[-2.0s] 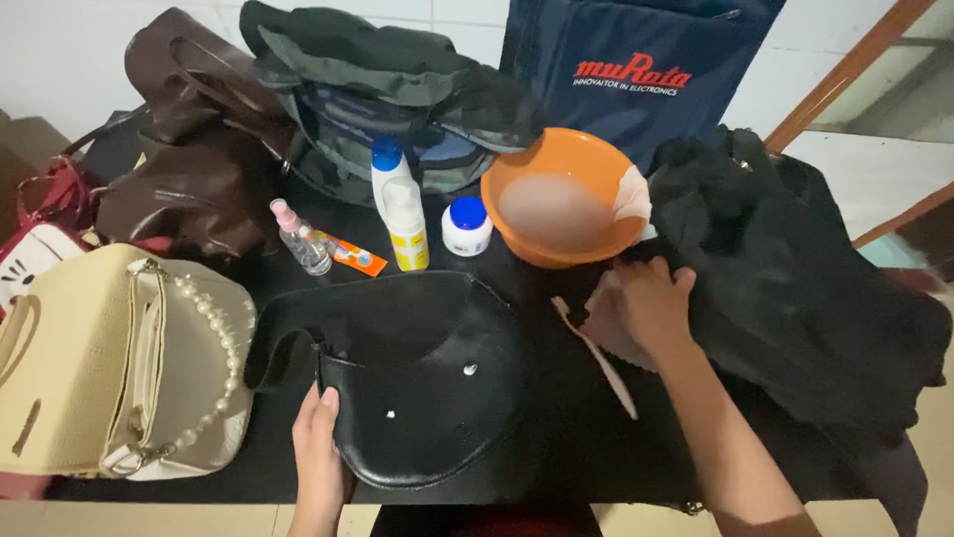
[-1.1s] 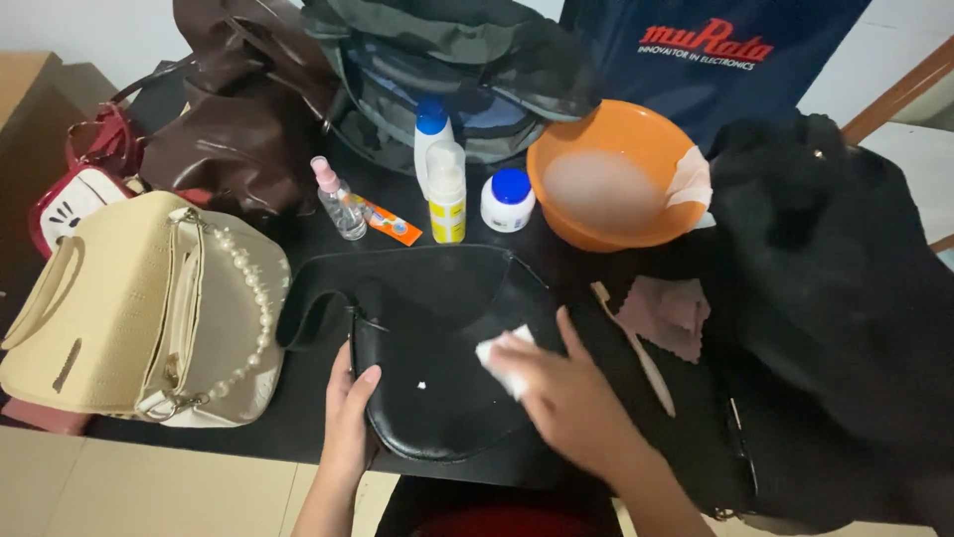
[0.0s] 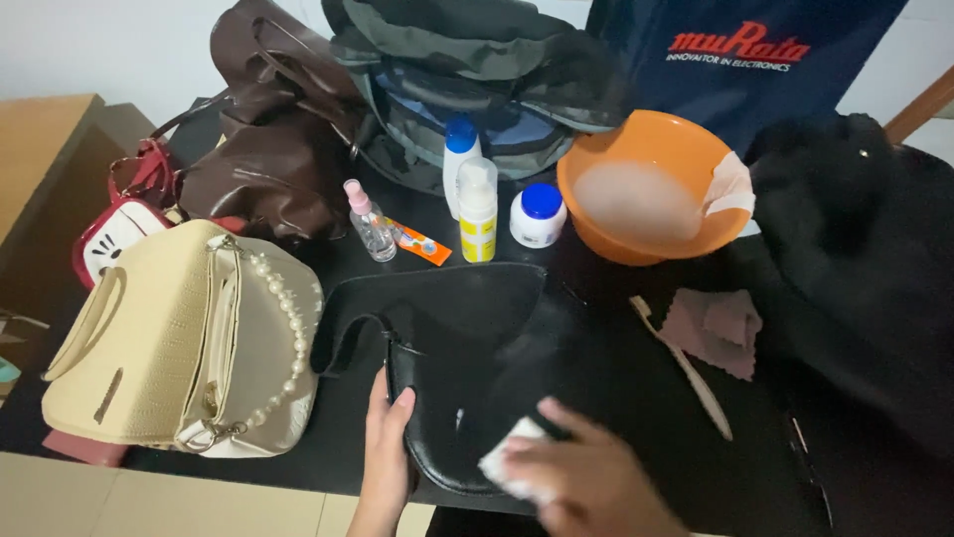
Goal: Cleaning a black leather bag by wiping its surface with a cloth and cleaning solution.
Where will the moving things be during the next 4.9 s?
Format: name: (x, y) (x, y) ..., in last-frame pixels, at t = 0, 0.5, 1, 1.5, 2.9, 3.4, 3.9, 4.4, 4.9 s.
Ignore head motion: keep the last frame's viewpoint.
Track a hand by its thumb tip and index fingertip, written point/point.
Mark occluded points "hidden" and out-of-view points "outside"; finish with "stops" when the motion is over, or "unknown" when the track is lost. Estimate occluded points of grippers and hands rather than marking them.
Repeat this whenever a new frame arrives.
black leather bag: (484, 380) (483, 379) (483, 379) (485, 377) (477, 395) (485, 393) (491, 391) (497, 389) (503, 386)
white cotton pad: (514, 456) (461, 450) (426, 455) (397, 436) (569, 350) (578, 389) (581, 412) (524, 462) (560, 303)
left hand: (408, 390)/(408, 355) (382, 383)/(402, 353) (379, 385)/(401, 354) (354, 389)/(401, 359) (372, 389)/(405, 354) (376, 390)/(415, 369) (381, 387)/(423, 377) (386, 383)/(420, 409) (389, 375)/(434, 375)
right hand: (549, 506)/(504, 469) (504, 483)/(450, 461) (463, 478)/(408, 461) (430, 462)/(372, 459) (576, 384)/(549, 341) (594, 424)/(560, 402) (615, 454)/(572, 436) (519, 525)/(505, 495) (584, 309)/(546, 299)

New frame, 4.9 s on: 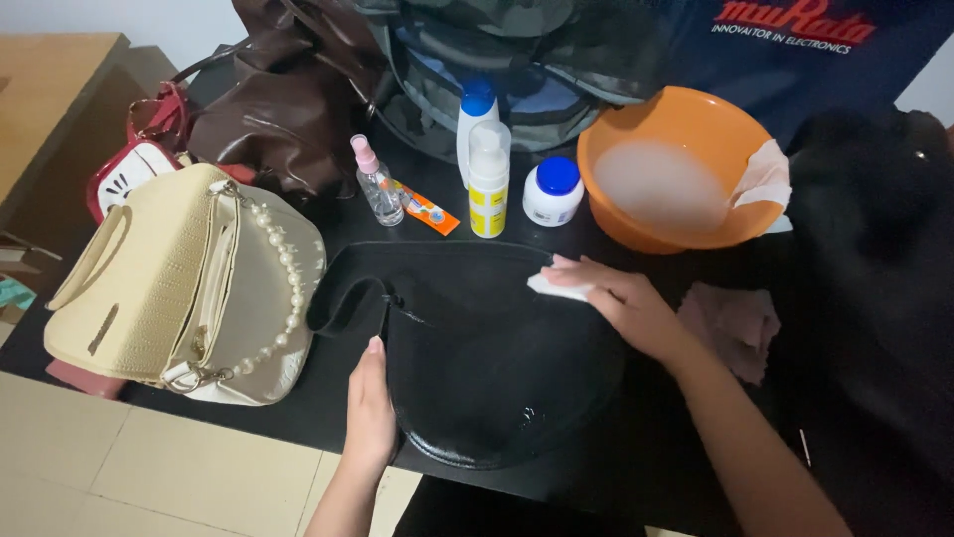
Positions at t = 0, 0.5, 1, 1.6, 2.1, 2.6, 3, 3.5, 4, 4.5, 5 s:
black leather bag: (492, 362) (490, 376) (499, 342) (501, 309) (510, 325) (501, 319) (507, 316) (514, 324) (519, 321) (530, 323) (501, 331)
white cotton pad: (560, 283) (584, 343) (522, 420) (573, 273) (619, 225) (574, 318) (494, 387) (425, 335) (445, 269) (438, 286) (568, 310)
left hand: (375, 339)/(423, 344) (375, 344)/(415, 360) (390, 304)/(421, 324) (397, 247)/(431, 260) (404, 253)/(442, 269) (403, 264)/(434, 290) (401, 261)/(423, 298) (406, 276)/(408, 260) (440, 302)/(443, 280) (416, 274)/(441, 283) (410, 271)/(439, 299)
right hand: (585, 292)/(546, 278) (616, 378)/(571, 359) (546, 457)/(503, 438) (605, 286)/(563, 267) (651, 257)/(638, 237) (601, 344)/(565, 324) (488, 425)/(469, 397) (365, 403)/(389, 335) (381, 319)/(407, 266) (409, 342)/(429, 295) (554, 352)/(564, 313)

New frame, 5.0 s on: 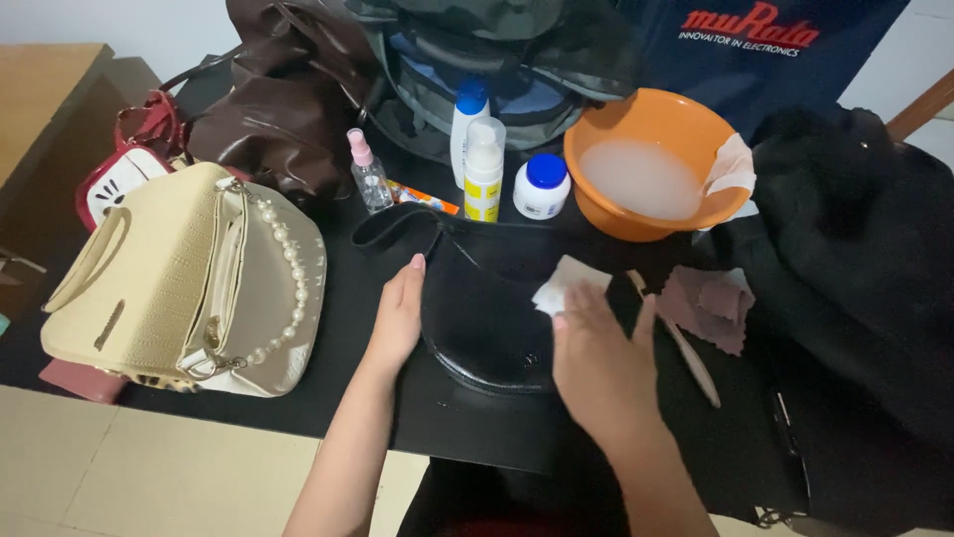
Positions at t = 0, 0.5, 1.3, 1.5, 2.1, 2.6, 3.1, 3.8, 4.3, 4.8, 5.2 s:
black leather bag: (507, 310) (524, 296) (511, 312) (509, 307) (512, 312) stops
white cotton pad: (569, 286) (499, 314) (578, 309) (549, 336) (580, 347) (546, 347) (535, 354) (594, 336) (521, 374) (600, 275) (614, 293)
left hand: (419, 257)/(446, 284) (420, 262)/(425, 295) (422, 262)/(431, 293) (422, 260)/(435, 296) (422, 260)/(439, 290) (421, 258)/(449, 286) (424, 258)/(445, 289) (423, 258)/(442, 290) (424, 260)/(446, 290) stops
right hand: (559, 324)/(565, 291) (483, 364)/(488, 327) (584, 349)/(581, 325) (562, 378)/(551, 386) (609, 360)/(595, 360) (544, 374)/(529, 365) (549, 373)/(521, 374) (591, 368)/(576, 349) (519, 451)/(502, 390) (630, 299)/(589, 282) (649, 326)/(604, 307)

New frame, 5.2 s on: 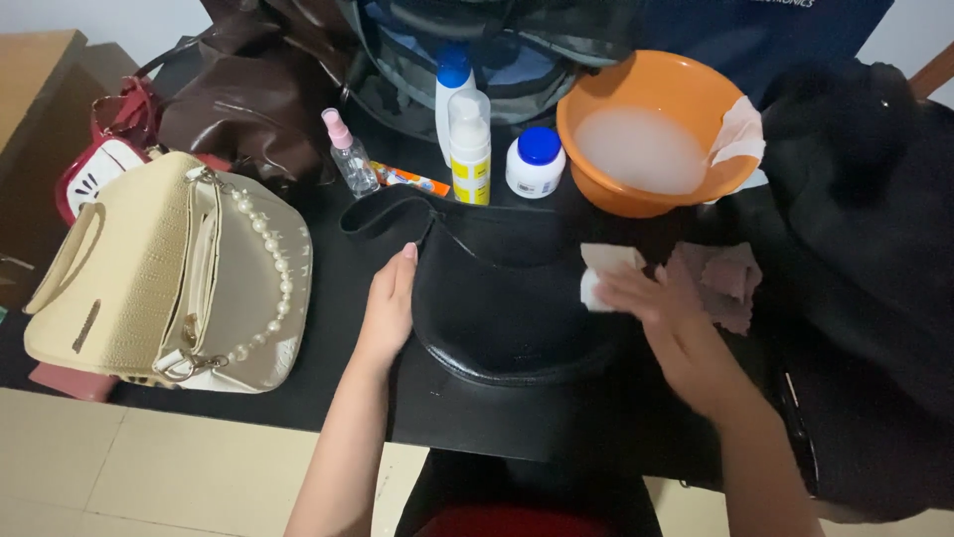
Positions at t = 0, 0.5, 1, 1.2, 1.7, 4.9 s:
black leather bag: (507, 301) (511, 318) (515, 315) (519, 317) (520, 313) (544, 320)
white cotton pad: (608, 276) (611, 305) (615, 305) (660, 299) (750, 271) (733, 290)
pink and gray zigzag-edged cloth: (707, 283) (707, 283) (707, 283) (707, 283) (707, 283) (891, 289)
left hand: (408, 243)/(438, 271) (409, 248)/(437, 263) (411, 244)/(439, 251) (411, 243)/(440, 251) (414, 248)/(440, 267) unknown
right hand: (645, 310)/(598, 290) (639, 333)/(624, 300) (633, 299)/(643, 301) (681, 297)/(693, 295) (789, 278)/(798, 264) (932, 343)/(926, 287)

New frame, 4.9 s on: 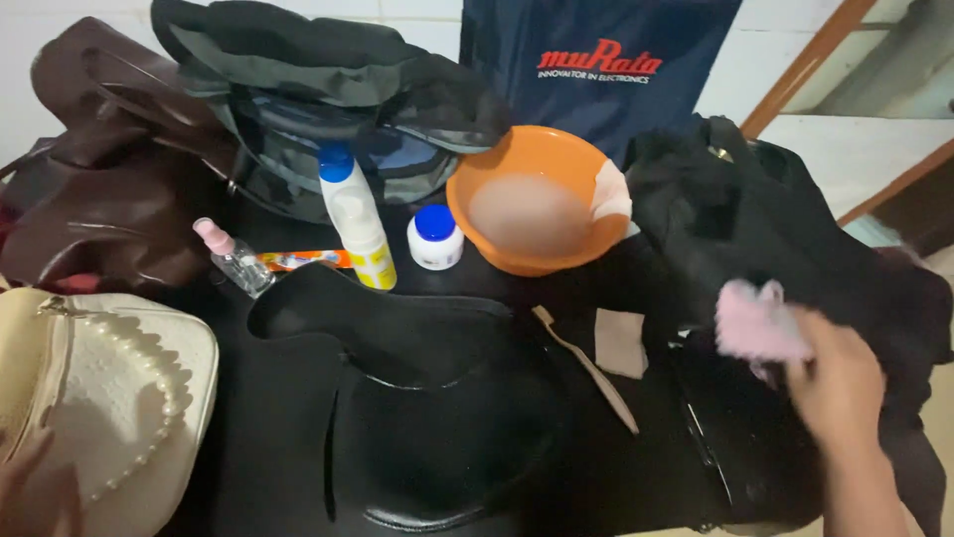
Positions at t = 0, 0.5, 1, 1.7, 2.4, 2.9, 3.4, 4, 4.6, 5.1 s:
pink and gray zigzag-edged cloth: (757, 324) (933, 169) outside (784, 241) (593, 343) stops
black fabric bag: (775, 254) (794, 218) (813, 153) (736, 231) stops
white wipe: hidden (691, 316) (691, 316) (691, 316) (685, 299) (668, 302) (444, 493) (451, 505) (334, 505) (334, 505)
white wipe: hidden (715, 278) (715, 278) (715, 278) (715, 278) (715, 278) (715, 278) (708, 305) outside outside
right hand: (802, 360)/(786, 312) (929, 168)/(952, 148) outside (797, 213)/(818, 221) (683, 330)/(705, 331) (714, 304)/(693, 291) (683, 304)/(660, 291) (724, 290)/(720, 298) (508, 452)/(520, 411) (474, 435)/(483, 378)

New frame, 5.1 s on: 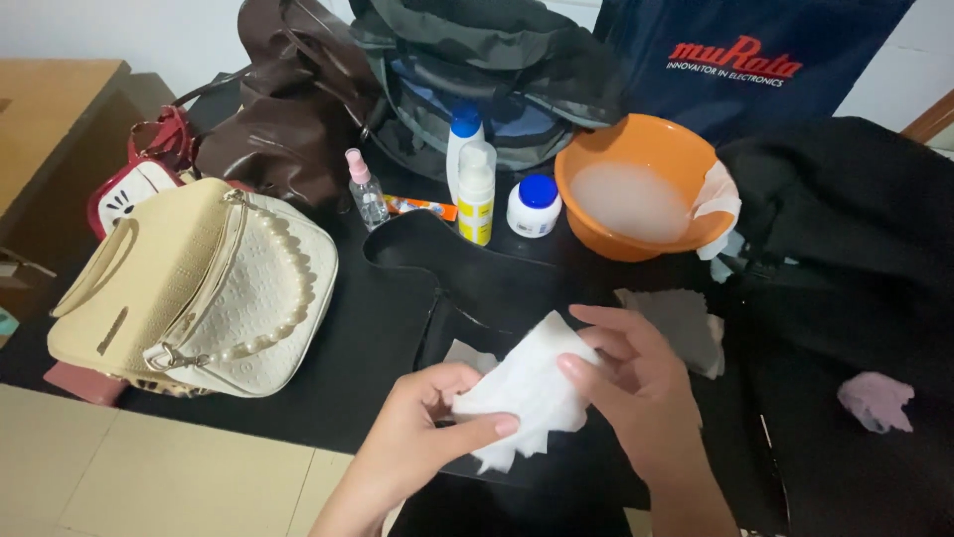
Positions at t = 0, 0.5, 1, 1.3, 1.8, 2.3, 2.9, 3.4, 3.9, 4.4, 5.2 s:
white wipe: (470, 361) (470, 361) (470, 361) (470, 361) (470, 361) (470, 361) (485, 393) (543, 387) (546, 381) (551, 411) (571, 434)
white wipe: (528, 388) (508, 387) (505, 359) (523, 385) (516, 403) (514, 394) (393, 342) (488, 411) (499, 392) (564, 408) (590, 424)
left hand: (513, 419)/(505, 394) (501, 362)/(532, 387) (512, 378)/(530, 385) (522, 397)/(543, 399) (516, 400)/(521, 388) (475, 378)/(502, 394) (375, 346)/(397, 339) (515, 384)/(519, 385) (516, 390)/(521, 337) (567, 399)/(558, 395) (512, 413)/(552, 441)
right hand: (561, 354)/(572, 313) (536, 348)/(515, 329) (530, 412)/(507, 421) (573, 411)/(566, 420) (543, 411)/(523, 399) (546, 400)/(531, 415) (518, 396)/(531, 381) (536, 376)/(518, 338) (537, 369)/(530, 314) (644, 358)/(576, 373) (618, 418)/(589, 449)

